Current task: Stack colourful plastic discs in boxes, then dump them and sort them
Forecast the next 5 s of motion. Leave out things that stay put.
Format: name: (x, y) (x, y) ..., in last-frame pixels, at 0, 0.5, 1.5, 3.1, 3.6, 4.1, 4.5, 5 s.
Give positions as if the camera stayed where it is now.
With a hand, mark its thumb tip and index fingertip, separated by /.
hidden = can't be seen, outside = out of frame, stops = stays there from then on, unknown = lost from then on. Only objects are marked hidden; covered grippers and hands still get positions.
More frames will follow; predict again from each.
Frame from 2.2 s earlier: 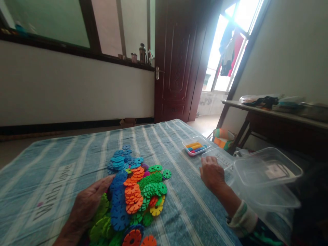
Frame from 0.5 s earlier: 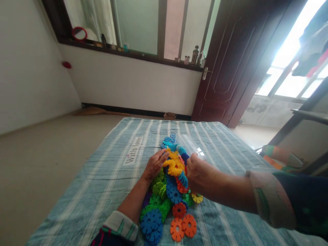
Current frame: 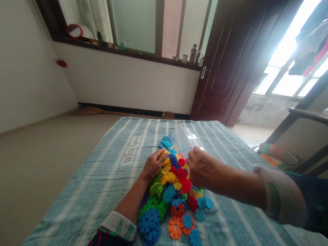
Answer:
small clear plastic box: (186, 141) (197, 147) (244, 151) stops
pile of colourful plastic discs: (170, 191) (170, 191) (170, 191) (169, 182) (165, 189) (165, 190) stops
left hand: (168, 154)/(167, 149) (168, 154)/(165, 149) (164, 155)/(163, 151) (172, 143)/(167, 140) (179, 150)/(174, 156) (180, 143)/(178, 147) (182, 160)/(175, 145) unknown
right hand: (190, 172)/(197, 176) (208, 162)/(213, 167) (217, 153)/(216, 151) unknown

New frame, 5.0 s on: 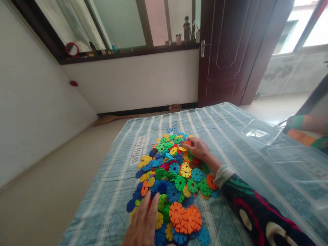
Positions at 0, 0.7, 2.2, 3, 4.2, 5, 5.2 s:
pile of colourful plastic discs: (173, 186) (173, 188) (166, 202) (168, 200) (162, 206) (165, 167) (163, 167)
right hand: (184, 145)/(187, 141) (176, 153)/(174, 156) (177, 192)/(176, 168) (193, 164)/(193, 156) (175, 184)/(177, 168) (180, 139)/(183, 135) (173, 142)/(175, 139)

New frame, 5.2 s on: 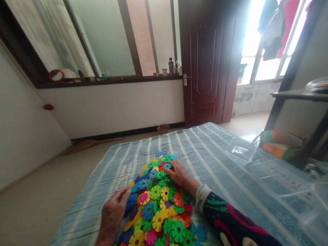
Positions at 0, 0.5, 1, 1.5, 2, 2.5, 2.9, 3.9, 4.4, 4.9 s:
pile of colourful plastic discs: (156, 204) (159, 209) (159, 208) (165, 234) stops
small stack of yellow discs: hidden hidden hidden hidden hidden hidden hidden (182, 187) (177, 189) (175, 193)
left hand: (129, 190)/(130, 189) (130, 191)/(131, 190) (131, 190)/(131, 189) (133, 192)/(134, 191) (133, 193)/(135, 192) (136, 192)/(137, 191) (136, 193)/(138, 193) (157, 191)/(157, 188) (168, 201)/(167, 193) (169, 197)/(171, 199)
right hand: (165, 169)/(167, 164) (174, 190)/(174, 182) (180, 183)/(178, 181) (186, 184)/(183, 183) (178, 199)/(174, 197) (164, 234)/(164, 218) (163, 233)/(162, 229) (184, 184)/(183, 187) (179, 189)/(179, 190) (177, 192)/(175, 193)

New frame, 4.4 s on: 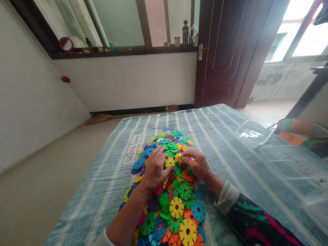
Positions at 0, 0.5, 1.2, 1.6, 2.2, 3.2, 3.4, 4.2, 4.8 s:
small stack of yellow discs: (179, 158) (177, 160) (182, 155) (191, 149) (191, 149) (180, 161) (179, 161) (187, 156) (181, 159)
left hand: (170, 166)/(169, 160) (171, 162)/(173, 164) (172, 161)/(174, 159) (170, 168)/(171, 163) (169, 168)/(169, 167) (174, 161)/(171, 167) (177, 162)/(175, 167) (165, 182)/(166, 180) (170, 161)/(165, 168)
right hand: (181, 158)/(180, 159) (179, 160)/(177, 161) (184, 152)/(184, 154) (192, 146)/(193, 149) (192, 147)/(192, 150) (181, 158)/(180, 159) (180, 159)/(179, 161) (188, 151)/(187, 151) (184, 156)/(182, 155)

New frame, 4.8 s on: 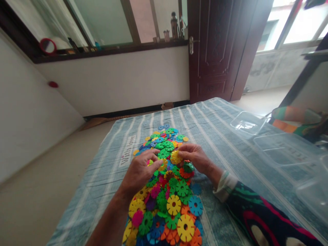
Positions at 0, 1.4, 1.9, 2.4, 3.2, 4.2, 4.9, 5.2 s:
small stack of yellow discs: (176, 157) hidden (194, 129) (200, 118) stops
left hand: (163, 161)/(159, 168) (172, 157)/(168, 160) unknown
right hand: (178, 154)/(177, 153) (167, 166)/(165, 164) (194, 132)/(193, 129) (198, 119)/(200, 117) (199, 120)/(201, 116) (166, 147)/(164, 144) (170, 140)/(168, 142) (168, 149)/(167, 148)

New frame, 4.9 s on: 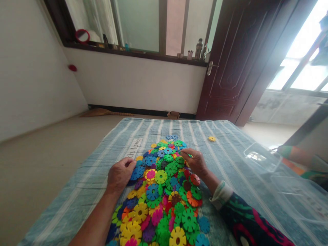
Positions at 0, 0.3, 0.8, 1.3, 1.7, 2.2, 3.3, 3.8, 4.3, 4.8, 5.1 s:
green plastic disc: hidden hidden hidden hidden (173, 168) (172, 169) (202, 149) (202, 135) (204, 137) stops
right hand: (181, 154)/(179, 155) (177, 163)/(176, 162) (178, 169)/(176, 162) (178, 170)/(177, 163) (178, 168)/(177, 162) (172, 176)/(169, 167) (201, 152)/(200, 149) (202, 138)/(201, 133) (204, 139)/(201, 134) (205, 140)/(204, 132) (205, 140)/(203, 134)

